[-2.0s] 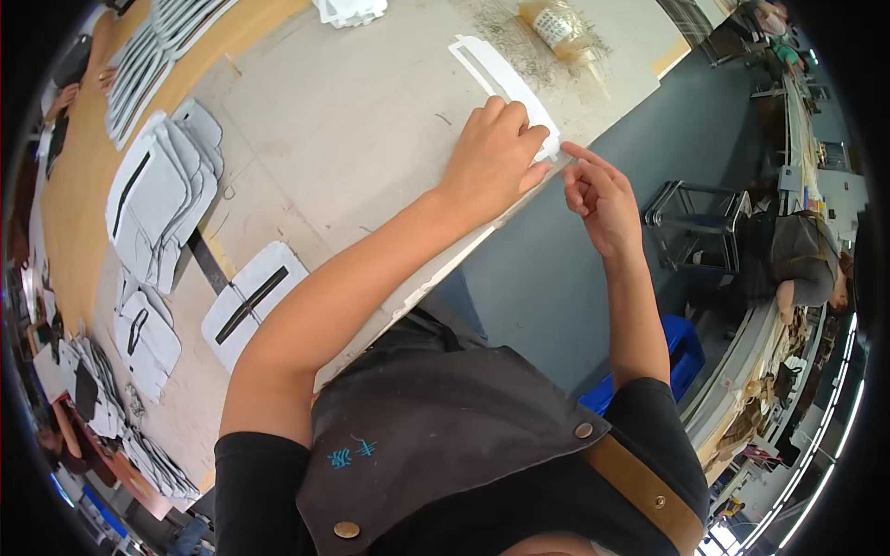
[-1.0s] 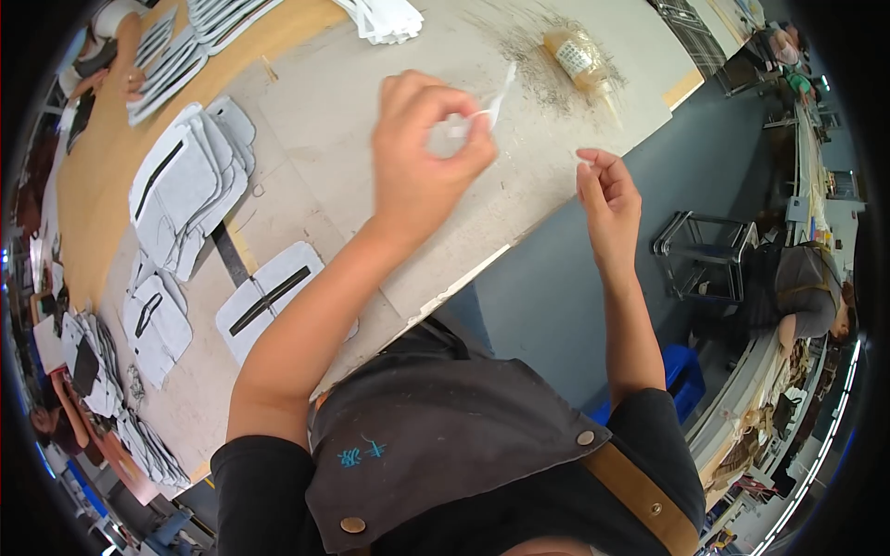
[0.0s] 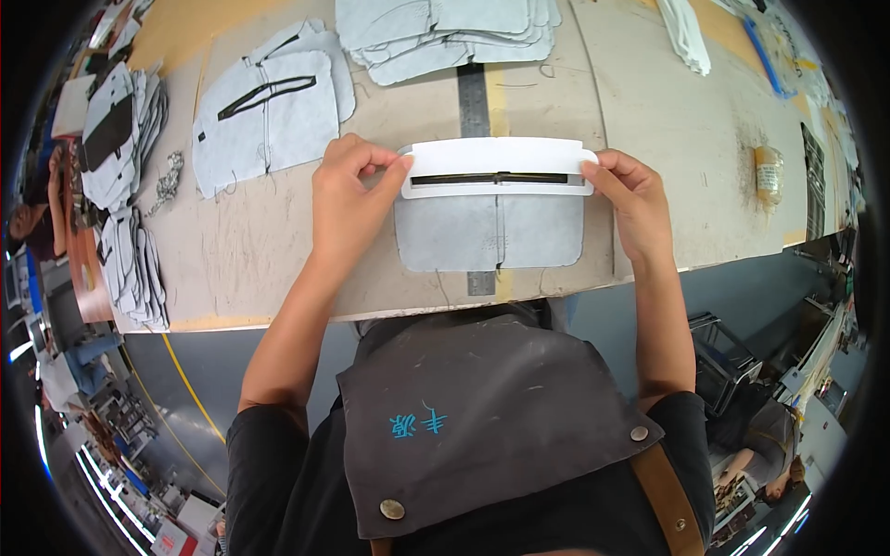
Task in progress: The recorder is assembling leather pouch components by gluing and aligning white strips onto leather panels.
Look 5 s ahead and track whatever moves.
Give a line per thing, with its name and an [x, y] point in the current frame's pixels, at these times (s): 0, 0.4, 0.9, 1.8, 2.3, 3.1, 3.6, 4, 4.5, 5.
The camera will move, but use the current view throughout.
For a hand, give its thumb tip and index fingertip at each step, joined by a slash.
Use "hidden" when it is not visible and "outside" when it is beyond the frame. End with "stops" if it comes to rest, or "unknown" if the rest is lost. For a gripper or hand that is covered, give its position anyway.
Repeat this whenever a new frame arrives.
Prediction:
left hand: [405, 162]/[393, 166] [409, 166]/[396, 169] [408, 161]/[395, 162] [411, 166]/[399, 169] [405, 165]/[391, 170] [405, 165]/[392, 169] [400, 193]/[402, 175] [395, 225]/[401, 193] [417, 205]/[429, 182] [512, 200]/[523, 185]
right hand: [580, 168]/[582, 170] [578, 166]/[581, 172] [576, 163]/[583, 171] [587, 169]/[589, 169] [575, 172]/[582, 175] [598, 197]/[592, 168] [592, 214]/[577, 181] [600, 200]/[595, 178] [600, 185]/[599, 193] [588, 190]/[593, 200]

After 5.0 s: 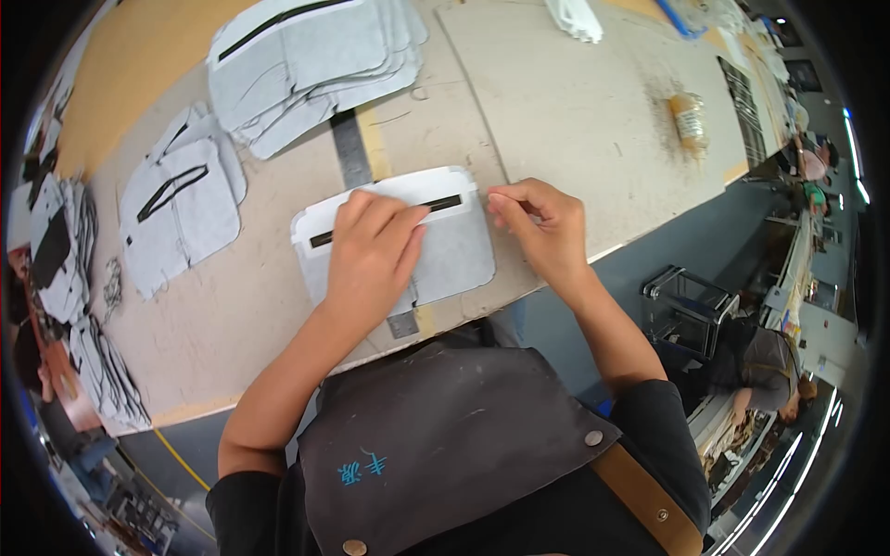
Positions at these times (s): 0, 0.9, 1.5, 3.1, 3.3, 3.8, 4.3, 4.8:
white slotted strip: [399, 192] [392, 192] [381, 204] [380, 202] [389, 201] [390, 203] [401, 198] [402, 218]
left hand: [415, 232]/[421, 215] [410, 230]/[406, 221] [337, 251]/[333, 242] [387, 292]/[384, 245] [340, 284]/[324, 240] [330, 235]/[325, 202] [376, 210]/[378, 191] [398, 213]/[381, 206]
right hand: [490, 199]/[498, 207] [464, 207]/[471, 191] [415, 225]/[412, 218] [452, 260]/[432, 218] [481, 244]/[472, 196] [470, 222]/[462, 159] [407, 218]/[373, 167] [414, 215]/[376, 161]

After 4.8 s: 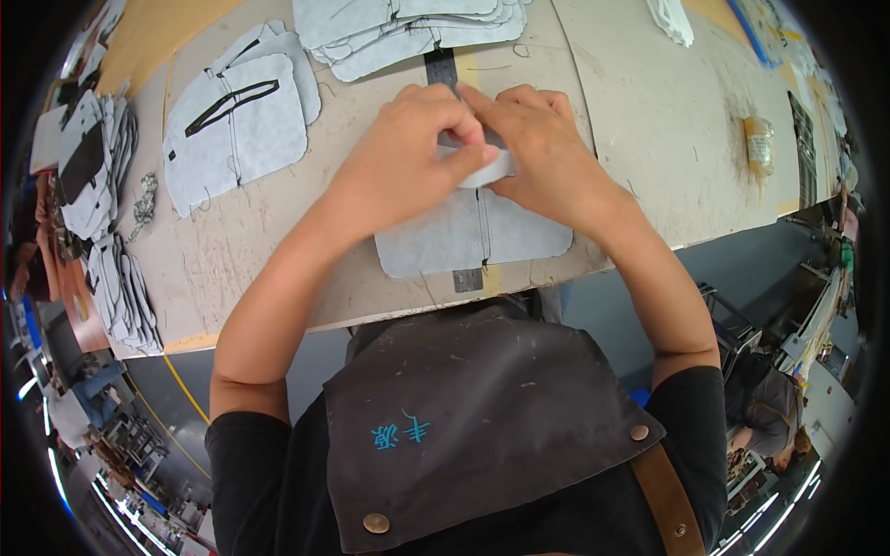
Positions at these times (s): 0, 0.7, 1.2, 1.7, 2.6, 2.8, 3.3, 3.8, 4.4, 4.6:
white slotted strip: [483, 170] [473, 150] [476, 149] [477, 149] [469, 150] [468, 150] [457, 150] [456, 152] [473, 147] [473, 147]
left hand: [484, 162]/[468, 152] [471, 128]/[443, 130] [467, 125]/[443, 127] [465, 129]/[443, 127] [465, 128]/[444, 126] [460, 130]/[444, 124] [408, 156]/[400, 150] [431, 162]/[438, 142] [447, 203]/[453, 155] [458, 216]/[476, 167]
right hand: [493, 169]/[465, 107] [533, 197]/[520, 171] [533, 197]/[520, 170] [524, 198]/[501, 170] [508, 196]/[481, 169] [507, 191]/[473, 162] [504, 188]/[471, 161] [505, 187]/[476, 154] [505, 206]/[499, 147] [504, 209]/[500, 146]

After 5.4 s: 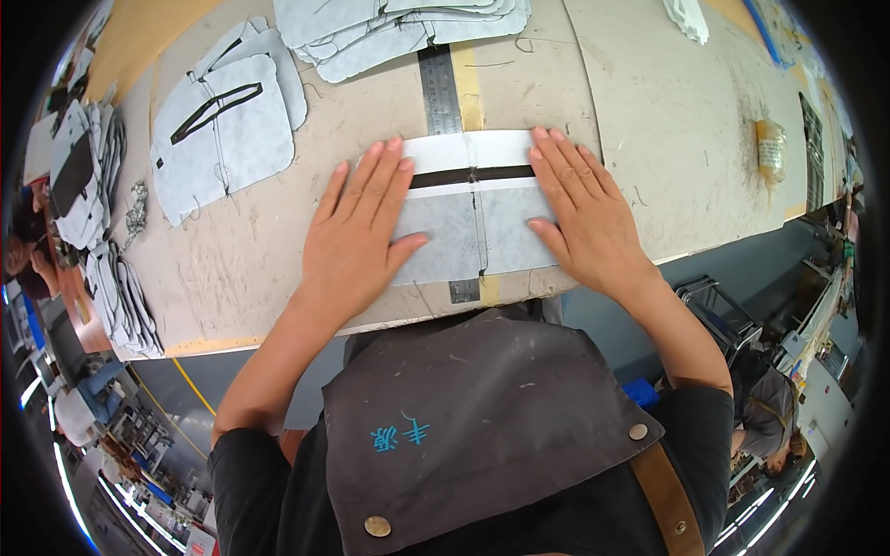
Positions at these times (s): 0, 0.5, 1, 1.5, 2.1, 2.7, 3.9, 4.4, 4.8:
white slotted strip: [469, 157] [469, 157] [469, 157] [495, 144] [475, 144] [478, 139] [353, 163] [391, 194] [417, 210]
grey slotted leather panel: [473, 206] [473, 206] [473, 206] [494, 189] [472, 184] [482, 179] [379, 205] [394, 210] [419, 211]
left hand: [416, 236]/[409, 161] [439, 205]/[440, 137] [404, 220]/[397, 149] [407, 155]/[398, 133] [364, 133]/[373, 132] [377, 136]/[387, 128] [336, 204]/[309, 157] [315, 209]/[318, 198] [374, 221]/[376, 200]
right hand: [531, 219]/[531, 151] [509, 194]/[501, 131] [529, 206]/[533, 136] [579, 156]/[588, 106] [582, 159]/[573, 129] [594, 148]/[582, 121] [390, 195]/[382, 134] [458, 179]/[441, 152] [474, 197]/[451, 182]

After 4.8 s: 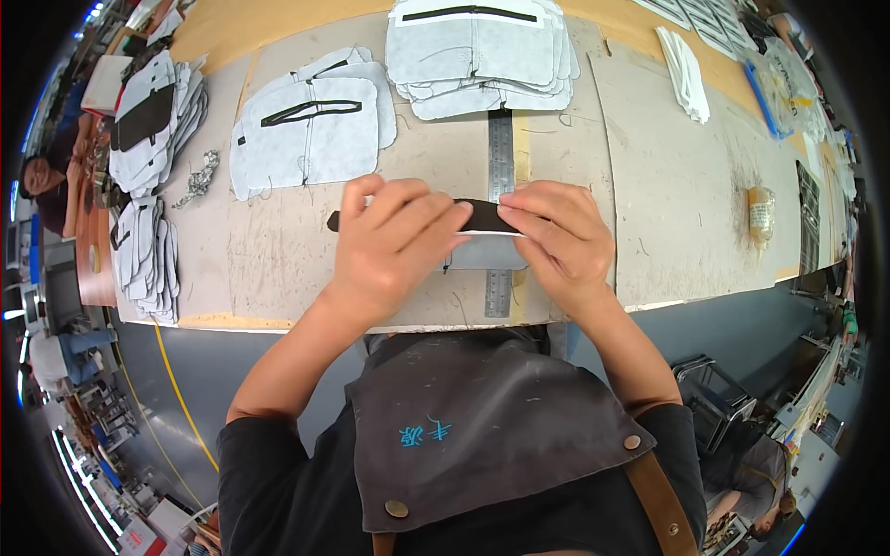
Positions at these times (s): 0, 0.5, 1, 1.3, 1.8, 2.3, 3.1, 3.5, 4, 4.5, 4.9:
white slotted strip: [473, 234] [484, 192] [456, 4] stops
grey slotted leather panel: [470, 239] [461, 227] [453, 35] stops
left hand: [438, 235]/[450, 214] [469, 189]/[466, 167] [582, 93]/[579, 83] [588, 176]/[568, 182] [617, 184]/[617, 179] [667, 182]/[656, 123] [649, 185]/[638, 129] [635, 178]/[631, 128] [594, 179]/[609, 144] [521, 128]/[534, 121] [500, 159]/[518, 135]
right hand: [519, 230]/[508, 211] [547, 218]/[552, 175] [635, 187]/[611, 178] [644, 184]/[630, 213] [684, 169]/[669, 181] [711, 187]/[666, 139] [705, 221]/[655, 154] [697, 214]/[643, 145] [695, 212]/[625, 138] [675, 208]/[589, 141] [654, 208]/[563, 156]

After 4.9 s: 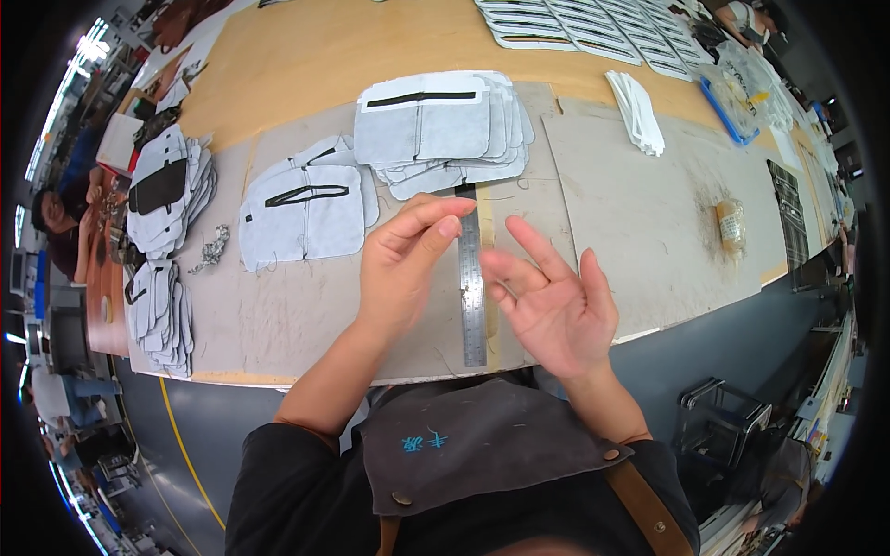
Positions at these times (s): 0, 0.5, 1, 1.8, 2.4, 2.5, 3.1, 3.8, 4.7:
left hand: [456, 229]/[469, 207] [457, 258]/[458, 251] [408, 236]/[444, 236] [395, 302]/[395, 294] [284, 351]/[292, 318] [285, 352]/[291, 318] [324, 372]/[336, 340] [340, 302]/[339, 304] [559, 190]/[562, 185]
right hand: [595, 247]/[506, 219] [539, 272]/[464, 258] [547, 241]/[478, 233] [515, 240]/[452, 229] [419, 314]/[402, 287] [419, 315]/[401, 288] [419, 317]/[402, 292] [439, 306]/[432, 287] [616, 119]/[634, 115]

